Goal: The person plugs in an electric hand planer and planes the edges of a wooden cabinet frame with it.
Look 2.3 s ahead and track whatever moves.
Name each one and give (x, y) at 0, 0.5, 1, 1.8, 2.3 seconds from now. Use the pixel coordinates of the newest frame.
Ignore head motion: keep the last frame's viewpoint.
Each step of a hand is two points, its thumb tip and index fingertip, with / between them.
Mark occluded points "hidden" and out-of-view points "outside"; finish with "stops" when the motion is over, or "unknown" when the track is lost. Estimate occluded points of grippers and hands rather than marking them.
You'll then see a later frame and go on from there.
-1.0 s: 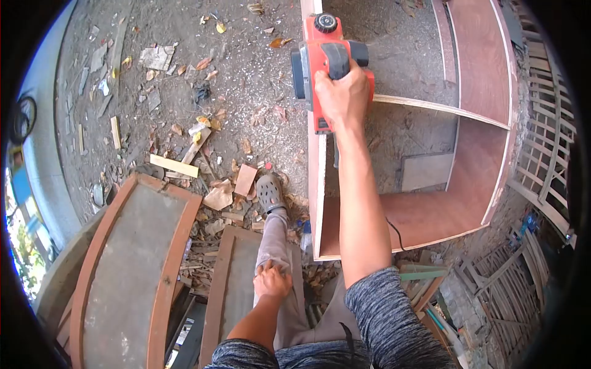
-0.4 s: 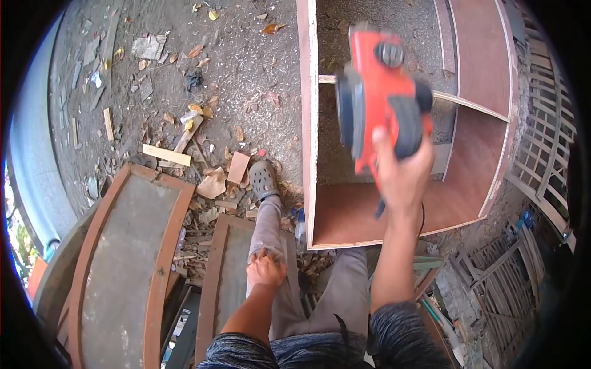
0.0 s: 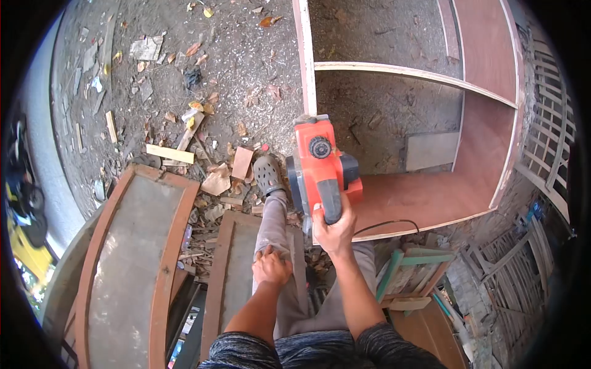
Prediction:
red electric hand planer: (322, 177) (319, 78) (410, 61) (448, 313) (471, 324)
left hand: (286, 262)/(278, 254) (284, 260)/(276, 251) (283, 260)/(276, 250) (316, 283)/(294, 265) (332, 317)/(318, 303)
right hand: (316, 207)/(324, 197) (315, 95)/(321, 88) (418, 90)/(426, 72) (442, 332)/(454, 317) (471, 328)/(481, 314)

